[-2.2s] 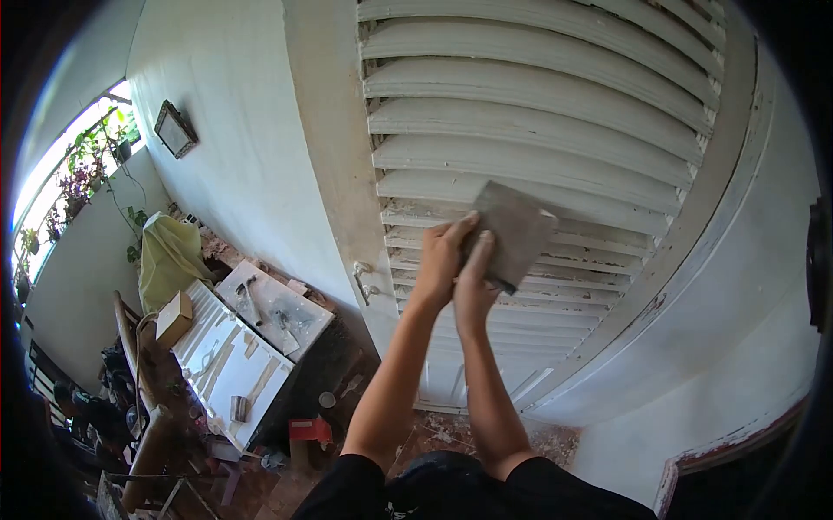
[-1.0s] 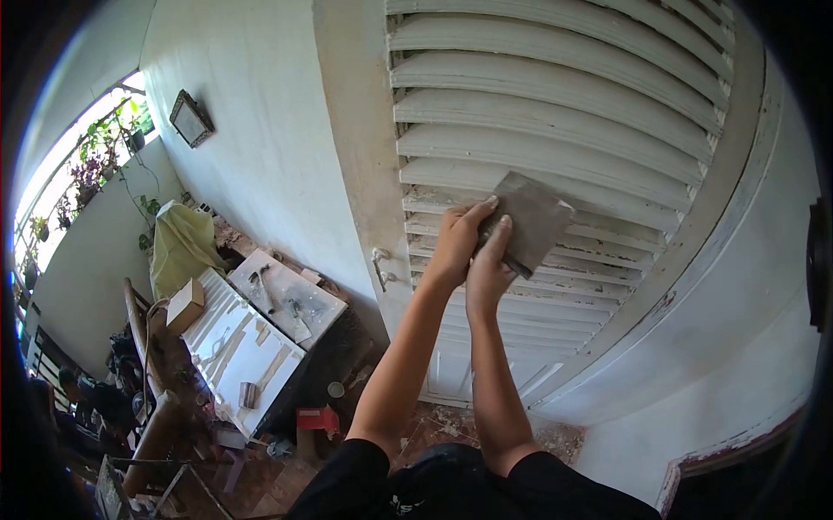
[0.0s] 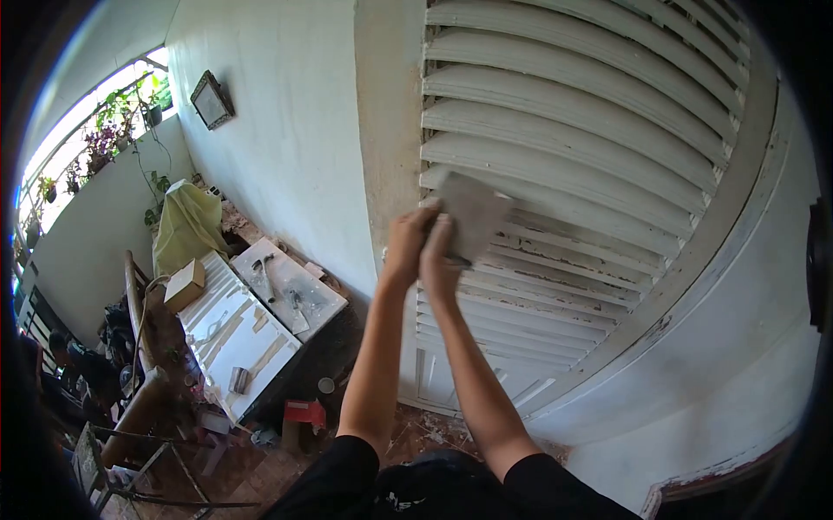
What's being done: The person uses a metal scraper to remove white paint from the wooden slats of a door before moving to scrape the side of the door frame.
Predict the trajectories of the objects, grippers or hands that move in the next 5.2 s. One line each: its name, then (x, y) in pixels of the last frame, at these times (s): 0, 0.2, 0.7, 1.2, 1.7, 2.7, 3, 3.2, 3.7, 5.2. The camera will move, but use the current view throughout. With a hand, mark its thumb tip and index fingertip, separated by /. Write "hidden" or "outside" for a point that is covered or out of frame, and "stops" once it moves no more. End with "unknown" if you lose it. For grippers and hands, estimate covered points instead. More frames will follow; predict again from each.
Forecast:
square metal scraper: (471, 217) (507, 225) (427, 279) (573, 321) (635, 295) (665, 280) (666, 279) (664, 278) (667, 284) (652, 270)
white louvered wooden door: (547, 195) (547, 195) (547, 195) (547, 195) (547, 195) (615, 205) (620, 206) (623, 207) (625, 212) (590, 206)
left hand: (433, 203)/(448, 214) (466, 205)/(475, 221) (394, 282)/(404, 275) (333, 250)/(321, 234) (338, 149)/(355, 150) (354, 144)/(344, 137) (356, 141)/(347, 134) (358, 141)/(349, 134) (357, 141)/(351, 136) (348, 142)/(364, 154)
right hand: (440, 219)/(453, 213) (473, 220)/(475, 214) (421, 296)/(418, 293) (579, 322)/(571, 311) (644, 293)/(634, 282) (668, 276)/(658, 272) (668, 273)/(661, 270) (668, 274)/(654, 271) (662, 276)/(652, 275) (645, 262)/(627, 269)

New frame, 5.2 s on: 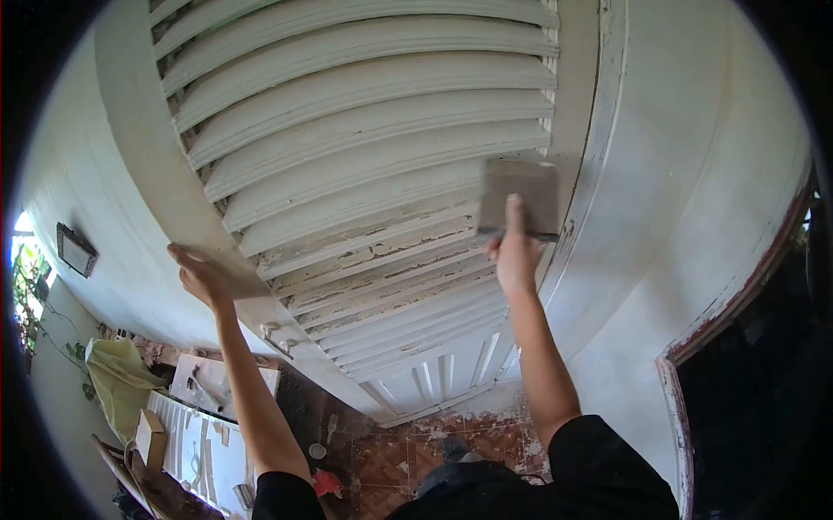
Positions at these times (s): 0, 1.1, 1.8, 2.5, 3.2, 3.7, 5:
square metal scraper: (521, 199) (503, 206) (494, 211) (498, 209) (465, 220) (471, 219) (481, 209)
left hand: (170, 248)/(195, 245) (169, 249)/(205, 256) stops
right hand: (507, 196)/(493, 213) (500, 203)/(481, 219) (487, 210)/(469, 230) (489, 207)/(465, 230) (463, 220)/(441, 243) (464, 216)/(445, 240) (462, 212)/(457, 227)

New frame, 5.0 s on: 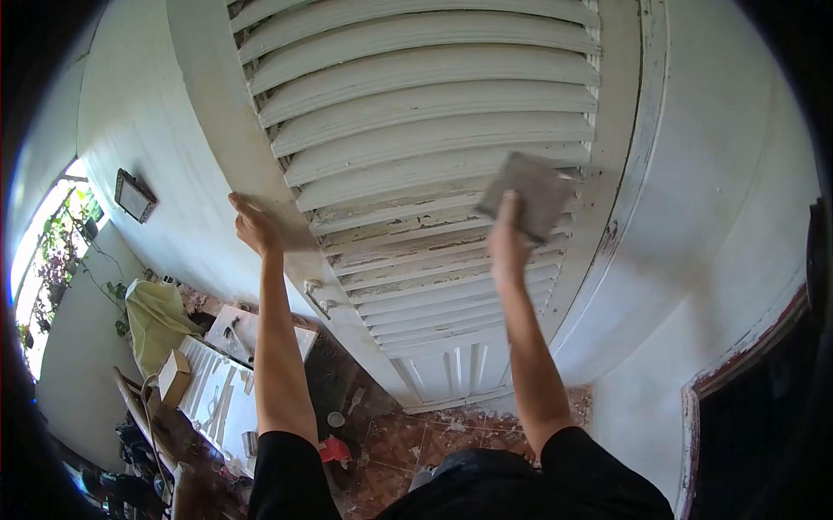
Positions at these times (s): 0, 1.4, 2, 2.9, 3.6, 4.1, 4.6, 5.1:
square metal scraper: (527, 198) (420, 202) (375, 233) (601, 188) (574, 178) (552, 181) (532, 182) (532, 181)
right hand: (508, 197)/(503, 213) (393, 212)/(414, 204) (352, 252)/(355, 254) (614, 182)/(623, 173) (582, 168)/(589, 167) (560, 171)/(566, 166) (544, 174)/(555, 167) (540, 172)/(551, 168)

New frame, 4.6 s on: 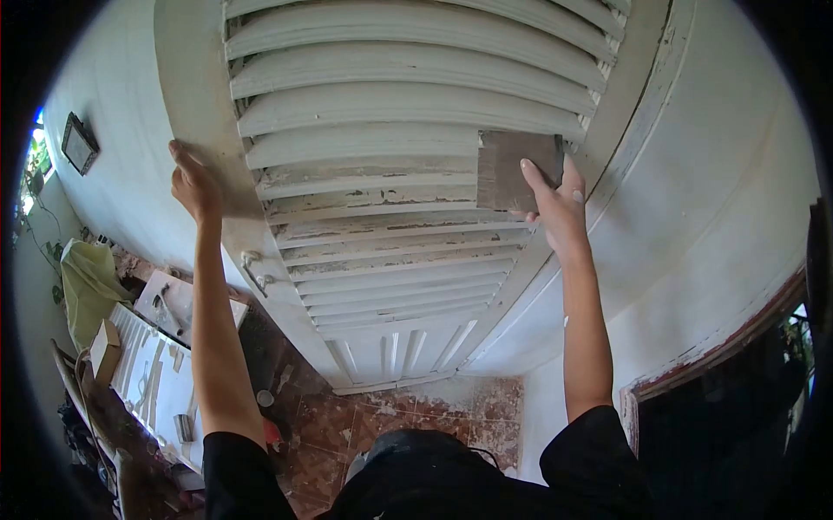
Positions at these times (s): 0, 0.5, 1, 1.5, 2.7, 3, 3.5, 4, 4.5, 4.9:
square metal scraper: (519, 172) (520, 171) (523, 171) (506, 207) (581, 212) (525, 311) (574, 280) (520, 285) (554, 183) (558, 181)
white louvered wooden door: (407, 142) (405, 141) (404, 141) (404, 143) (405, 144) (391, 142) (403, 148) (408, 140) stops
right hand: (536, 166)/(544, 161) (533, 163)/(542, 161) (533, 162)/(543, 157) (528, 203)/(526, 193) (582, 216)/(581, 211) (535, 308)/(547, 285) (576, 324)/(564, 306) (525, 316)/(520, 302) (564, 187)/(554, 186) (562, 182)/(560, 185)

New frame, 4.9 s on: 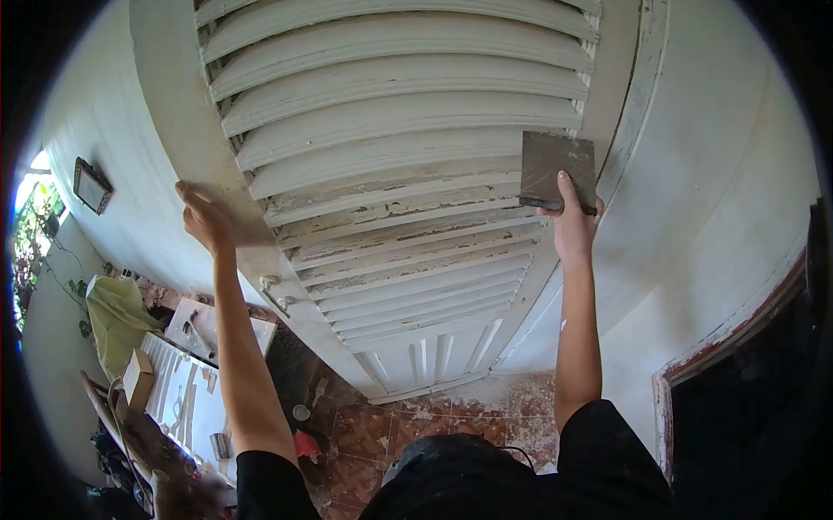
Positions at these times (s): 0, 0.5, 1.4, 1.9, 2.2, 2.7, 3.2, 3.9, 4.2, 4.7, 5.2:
square metal scraper: (558, 172) (554, 172) (556, 178) (558, 174) (538, 179) (554, 180) (569, 177) (536, 177) (558, 173) (535, 174) (518, 175)
right hand: (562, 172)/(562, 175) (559, 173)/(557, 174) (563, 179)/(561, 184) (562, 175)/(565, 182) (550, 176)/(558, 185) (555, 182)/(561, 190) (568, 180)/(575, 188) (553, 176)/(563, 190) (558, 173)/(562, 179) (546, 171)/(557, 181) (536, 170)/(541, 179)

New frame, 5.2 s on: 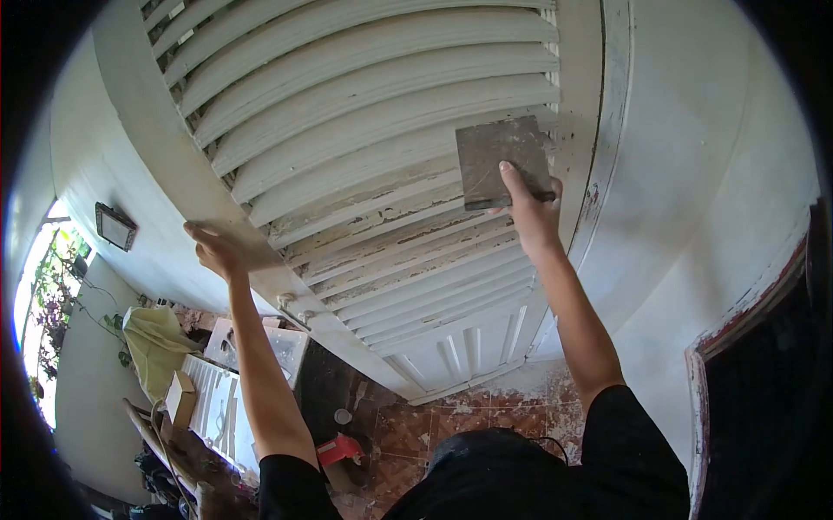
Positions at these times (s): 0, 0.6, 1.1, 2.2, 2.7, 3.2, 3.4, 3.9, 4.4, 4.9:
square metal scraper: (504, 164) (497, 133) (455, 135) (453, 111) (437, 111) (419, 119) (414, 122) (413, 118) (406, 119) (407, 127)
white louvered wooden door: (393, 152) (388, 150) (376, 141) (369, 158) (363, 170) (348, 182) (346, 180) (344, 185) stops
left hand: (184, 227)/(212, 224) (181, 230)/(212, 233) (173, 228)/(209, 253) (174, 219)/(193, 242) (172, 212)/(190, 238) (171, 219)/(183, 247) (177, 210)/(182, 247) (173, 211)/(182, 246) (169, 223)/(176, 253) (172, 218)/(177, 250)
right hand: (518, 156)/(531, 163) (498, 133)/(502, 140) (462, 125)/(477, 142) (449, 112)/(447, 129) (434, 113)/(431, 128) (419, 126)/(415, 133) (412, 129)/(412, 138) (407, 123)/(407, 136) (403, 119)/(404, 133) (403, 129)/(403, 142)

